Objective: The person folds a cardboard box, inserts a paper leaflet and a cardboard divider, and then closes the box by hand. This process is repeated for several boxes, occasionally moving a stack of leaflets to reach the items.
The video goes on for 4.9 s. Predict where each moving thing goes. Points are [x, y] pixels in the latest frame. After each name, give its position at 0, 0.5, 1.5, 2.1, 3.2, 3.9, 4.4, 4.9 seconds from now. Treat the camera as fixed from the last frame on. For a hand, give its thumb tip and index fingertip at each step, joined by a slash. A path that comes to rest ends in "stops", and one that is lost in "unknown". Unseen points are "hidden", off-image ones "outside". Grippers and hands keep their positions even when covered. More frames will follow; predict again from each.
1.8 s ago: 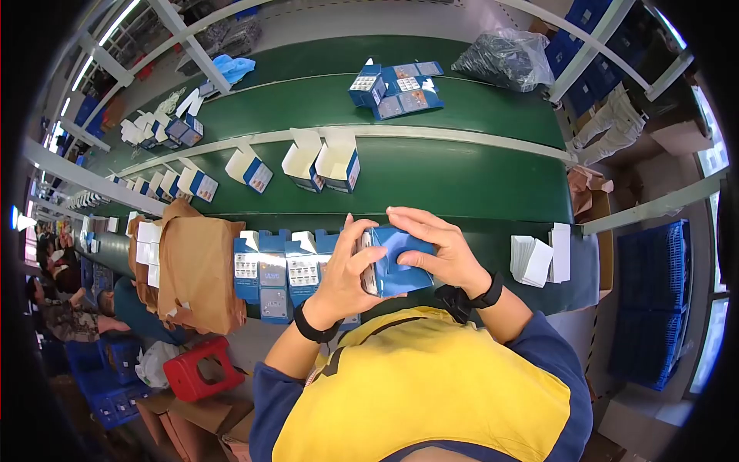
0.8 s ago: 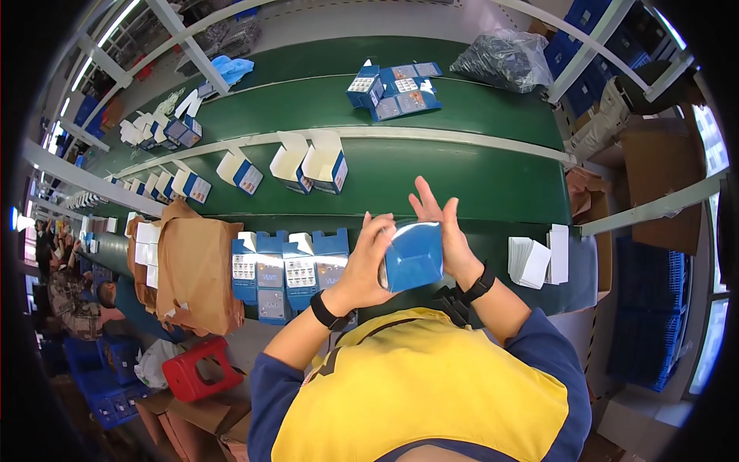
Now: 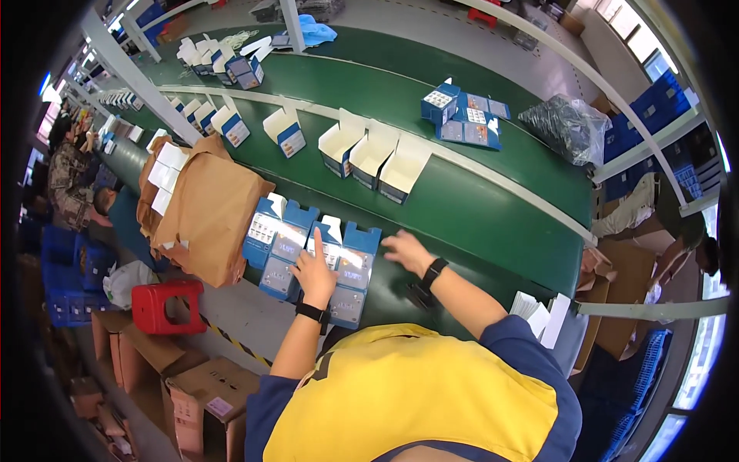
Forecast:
blue cardboard box: [346, 268] [342, 267] [445, 265] [469, 273] [463, 289] [452, 268] [443, 182] [450, 185]
left hand: [335, 275]/[316, 233] [343, 261]/[308, 228] [433, 303]/[436, 249] [430, 298]/[441, 248] [416, 314]/[436, 261] [415, 286]/[447, 276] [338, 279]/[313, 233] [337, 262]/[305, 230]
right hand: [381, 235]/[396, 227] [342, 282]/[343, 266] [445, 276]/[484, 216] [460, 281]/[478, 225] [431, 279]/[434, 239] [466, 240]/[443, 234] [432, 208]/[468, 189] [357, 281]/[363, 265]

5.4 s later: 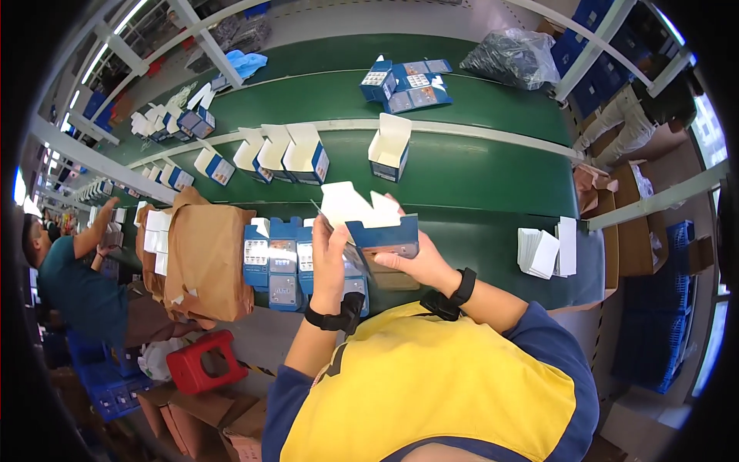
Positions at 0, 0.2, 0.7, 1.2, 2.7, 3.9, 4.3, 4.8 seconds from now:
blue cardboard box: [372, 229] [410, 234] [425, 226] [428, 231] [434, 241] [385, 150] stops
blue cardboard box: hidden [330, 251] [330, 251] [330, 251] [330, 251] [386, 248] [434, 233] [443, 239]
left hand: [348, 230]/[342, 211] [414, 275]/[404, 226] [398, 256]/[376, 205] [421, 271]/[412, 235] [416, 267]/[425, 238] [366, 231]/[344, 208] [428, 256]/[413, 219] [428, 266]/[410, 211]
right hand: [375, 265]/[386, 203] [401, 246]/[431, 169] [427, 267]/[418, 185] [435, 232]/[429, 177] [437, 198]/[413, 196] [408, 263]/[398, 241] [423, 246]/[445, 184] [468, 278]/[451, 192]

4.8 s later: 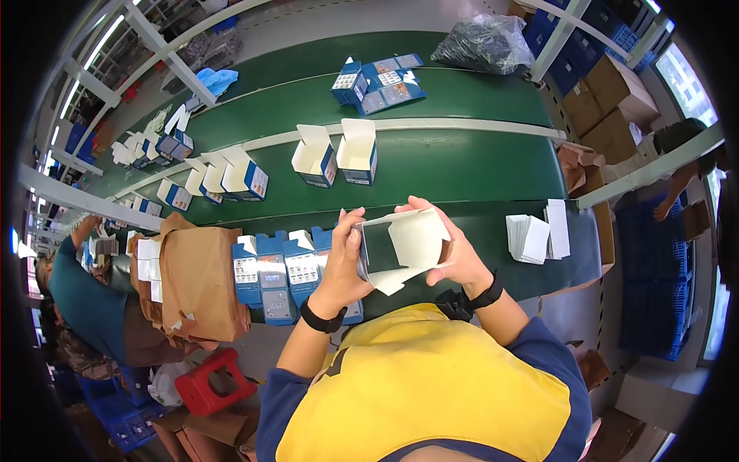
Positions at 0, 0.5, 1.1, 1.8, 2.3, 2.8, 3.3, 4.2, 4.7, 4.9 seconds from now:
blue cardboard box: [401, 247] [404, 244] [400, 252] [421, 255] [414, 231] [377, 150] [338, 156] stops
blue cardboard box: [312, 266] [312, 266] [312, 266] [312, 266] [312, 266] [312, 266] [324, 260] [356, 224] [359, 223] [373, 216]
left hand: [398, 274]/[364, 219] [418, 283]/[387, 227] [415, 289]/[386, 236] [417, 295]/[377, 231] [417, 265]/[371, 202] [341, 271]/[308, 246] [340, 253]/[312, 238] [397, 271]/[357, 217] [384, 267]/[335, 214] [391, 267]/[350, 219]
right hand: [431, 289]/[412, 192] [411, 232]/[412, 176] [412, 263]/[396, 222] [406, 243]/[389, 202] [435, 199]/[412, 180] [383, 172]/[396, 140] [379, 225]/[381, 217] [402, 271]/[402, 184] [420, 281]/[386, 200] [408, 257]/[392, 192]

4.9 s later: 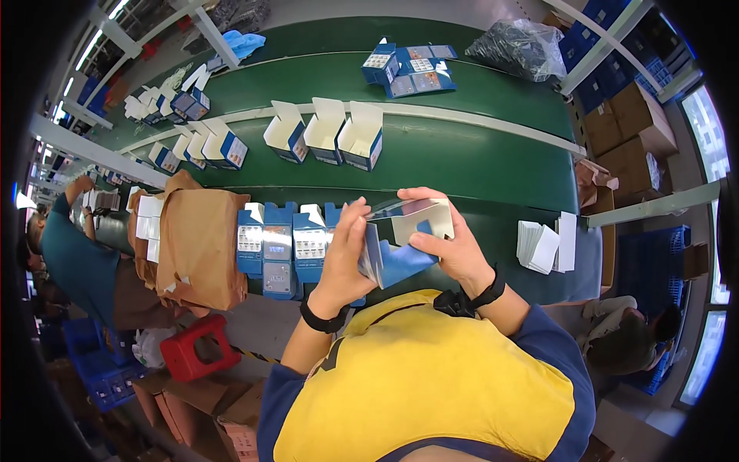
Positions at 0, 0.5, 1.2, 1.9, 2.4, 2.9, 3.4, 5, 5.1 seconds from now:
blue cardboard box: [404, 244] [407, 247] [404, 252] [416, 241] [442, 237] [439, 242] [446, 156] [377, 145] [377, 145]
brown and white cardboard divider: [566, 241] [566, 241] [566, 241] [566, 241] [566, 241] [566, 241] [566, 241] [533, 213] [527, 212]
left hand: [395, 266]/[360, 213] [412, 286]/[399, 241] [409, 287]/[396, 228] [429, 283]/[397, 210] [436, 303]/[386, 186] [443, 294]/[409, 196] [392, 247]/[397, 204] [520, 225]/[521, 211] [516, 222]/[516, 208]
right hand: [417, 264]/[408, 189] [416, 243]/[416, 183] [401, 247]/[394, 215] [455, 207]/[433, 177] [459, 265]/[444, 224] [491, 234]/[454, 207] [448, 183]/[472, 143] [538, 248]/[522, 232] [527, 246]/[515, 229]

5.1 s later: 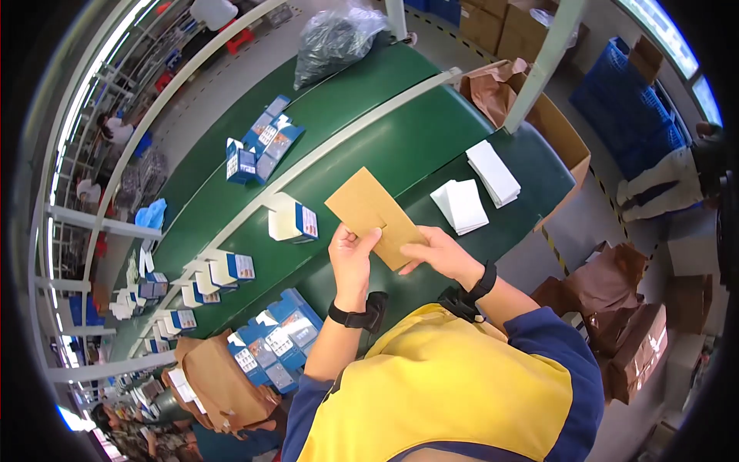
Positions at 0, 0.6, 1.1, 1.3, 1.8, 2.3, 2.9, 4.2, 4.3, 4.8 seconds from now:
brown and white cardboard divider: [375, 217] [310, 276] [351, 289] [342, 286] [365, 340] [355, 349] [341, 307] [257, 317] [251, 300] [247, 242]
white paper leaflet: [466, 204] [466, 204] [462, 204] [435, 229] [378, 321] [382, 314] [338, 285] hidden hidden hidden
left hand: [378, 231]/[370, 217] [310, 275]/[311, 272] [344, 266]/[345, 263] [322, 257]/[335, 255] [348, 273]/[374, 284] [325, 330]/[360, 302] [348, 309]/[331, 291] [257, 310]/[255, 303] [251, 293]/[248, 282] [283, 244]/[279, 236]
right hand: [400, 248]/[387, 235] [367, 272]/[361, 250] [473, 221]/[460, 197] [443, 223]/[432, 204] [383, 316]/[358, 320] [380, 321]/[355, 302] [356, 296]/[346, 278] [280, 311]/[257, 298] [268, 288]/[249, 278] [264, 232]/[240, 213]

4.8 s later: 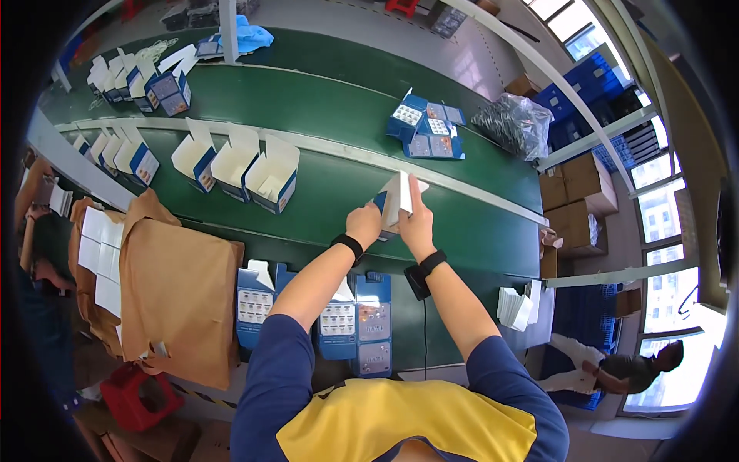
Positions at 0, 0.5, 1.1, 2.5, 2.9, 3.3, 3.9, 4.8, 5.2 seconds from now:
blue cardboard box: [389, 208] [388, 212] [385, 210] [345, 200] [313, 190] [338, 203] [362, 218] stops
brown and white cardboard divider: [397, 199] [392, 204] [379, 211] hidden hidden hidden hidden hidden hidden
brown and white cardboard divider: [533, 300] [533, 300] [533, 300] [533, 300] [533, 300] [533, 302] [552, 304] [422, 303] [455, 311]
left hand: [373, 218]/[371, 207] [364, 214]/[360, 210] [368, 215]/[365, 213] [341, 214]/[336, 208] [316, 194]/[315, 182] [330, 202]/[328, 193] [510, 299]/[508, 282] [406, 295]/[402, 272] [434, 302]/[435, 286]
right hand: [404, 204]/[416, 170] [395, 218]/[389, 192] [378, 222]/[378, 197] [467, 348]/[466, 340] [470, 367]/[472, 359] [515, 315]/[529, 311] [534, 314]/[514, 298] [459, 320]/[473, 291] [500, 325]/[502, 307]

